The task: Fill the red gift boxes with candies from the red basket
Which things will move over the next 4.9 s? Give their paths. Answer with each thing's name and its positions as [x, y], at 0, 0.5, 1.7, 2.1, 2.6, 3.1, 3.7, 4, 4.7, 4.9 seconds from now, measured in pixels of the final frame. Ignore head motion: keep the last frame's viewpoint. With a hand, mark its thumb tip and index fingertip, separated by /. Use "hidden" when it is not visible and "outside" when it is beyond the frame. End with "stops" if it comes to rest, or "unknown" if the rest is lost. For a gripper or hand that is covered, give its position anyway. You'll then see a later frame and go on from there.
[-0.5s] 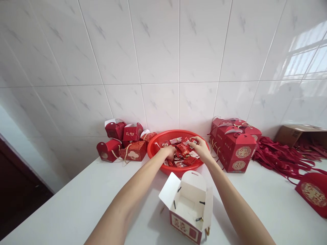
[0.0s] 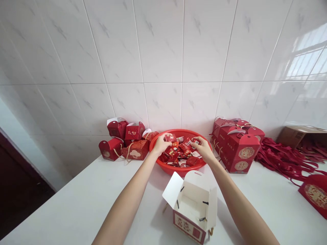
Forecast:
handful of red wrapped candies: [194, 142] [192, 144] [185, 147] [186, 145] [186, 143] [195, 150] [191, 213] stops
left hand: [170, 145]/[173, 136] [172, 145]/[175, 136] [175, 147]/[175, 137] [177, 143]/[177, 141] [181, 145]/[180, 143] [176, 141]/[180, 140] [174, 154]/[182, 153] [180, 153]/[189, 152] [182, 156]/[189, 155] [182, 152]/[188, 152]
right hand: [191, 143]/[192, 140] [190, 143]/[191, 140] [182, 148]/[184, 146] [185, 144]/[185, 144] [185, 138]/[187, 142] [186, 154]/[184, 148] [196, 173]/[183, 157] [206, 153]/[197, 143] [212, 153]/[203, 145] [210, 154]/[202, 148]

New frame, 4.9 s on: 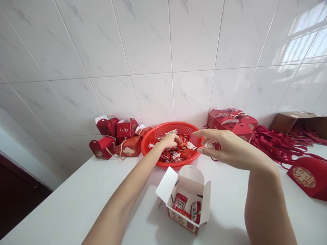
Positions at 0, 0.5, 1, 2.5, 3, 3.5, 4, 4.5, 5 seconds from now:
few dark red wrapped candies: hidden hidden [176, 148] [182, 216] [182, 216] [182, 216] hidden hidden hidden
left hand: [176, 146]/[181, 146] [179, 154]/[179, 156] unknown
right hand: [199, 147]/[192, 141] [184, 145]/[179, 142] [182, 148]/[179, 146] [191, 166]/[186, 156] [193, 177]/[185, 165] [204, 180]/[194, 167] [191, 192]/[186, 167] [195, 193]/[184, 184] [196, 183]/[195, 185]

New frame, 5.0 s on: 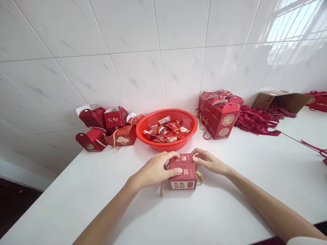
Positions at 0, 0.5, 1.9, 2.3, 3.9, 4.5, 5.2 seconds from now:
red gift box with rectangular cream label: [182, 172] [181, 171] [255, 135] [241, 128] stops
red gift box with round gold emblem and rope handle: [91, 140] [91, 140] [91, 140] [91, 140] hidden hidden [170, 169]
left hand: [181, 170]/[180, 159] [180, 168]/[179, 157] [184, 178]/[188, 168] [185, 179]/[187, 171] unknown
right hand: [192, 158]/[191, 160] [202, 149]/[199, 143] [260, 113]/[259, 119] [238, 106]/[239, 112] unknown

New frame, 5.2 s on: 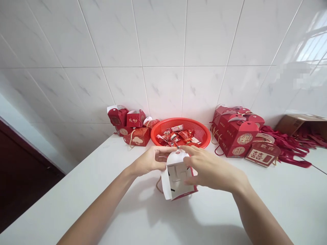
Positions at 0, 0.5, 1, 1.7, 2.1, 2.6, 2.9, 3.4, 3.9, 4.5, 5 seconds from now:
red gift box with round gold emblem and rope handle: [179, 177] [179, 189] [185, 181] stops
handful of red and white wrapped candies: hidden hidden hidden [179, 142] [179, 139] [179, 134] [185, 131] [195, 129] [195, 131] [188, 131] [188, 133]
left hand: [165, 170]/[181, 150] [162, 179]/[178, 167] [169, 168]/[176, 157] [169, 156]/[176, 148] [176, 145]/[174, 143] [183, 140]/[182, 138] [184, 133]/[183, 130] [179, 137]/[183, 132] [174, 156]/[179, 154] [183, 139]/[184, 140] [186, 136]/[179, 138]
right hand: [186, 180]/[190, 177] [192, 186]/[195, 177] [193, 164]/[191, 156] [184, 148]/[180, 140] [189, 147]/[184, 143] [181, 133]/[179, 130] [185, 130]/[187, 131] [191, 124]/[194, 126] [189, 125]/[192, 127] [184, 134]/[186, 131] [184, 138]/[186, 132]

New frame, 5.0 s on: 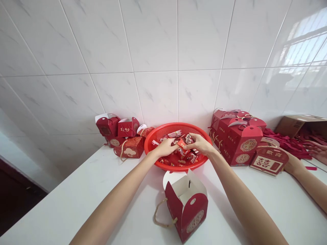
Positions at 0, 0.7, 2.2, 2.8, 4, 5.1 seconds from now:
left hand: [184, 145]/[177, 148] [180, 146]/[180, 145] [166, 166]/[167, 164] [183, 150]/[178, 151] [184, 142]/[185, 137] [174, 132]/[171, 140]
right hand: [182, 148]/[184, 141] [182, 139]/[188, 143] [184, 141]/[188, 140] [183, 143]/[185, 143] [183, 150]/[178, 142] [184, 141]/[181, 137]

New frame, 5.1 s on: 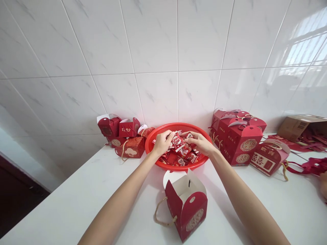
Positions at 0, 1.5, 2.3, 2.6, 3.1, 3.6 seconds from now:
handful of red and white wrapped candies: [183, 141] [187, 141] [187, 139] [189, 138] stops
pale pink wrapped candy: hidden hidden [171, 142] [172, 144] [174, 137] [179, 142]
left hand: [175, 132]/[171, 140] [169, 161]/[170, 147] [170, 147]/[176, 140] [170, 142]/[174, 142] [169, 136]/[170, 139] [179, 144]/[174, 151]
right hand: [185, 141]/[182, 137] [184, 145]/[188, 141] [184, 143]/[187, 140] [185, 142]/[189, 139] [185, 139]/[190, 138] [187, 137]/[190, 137]

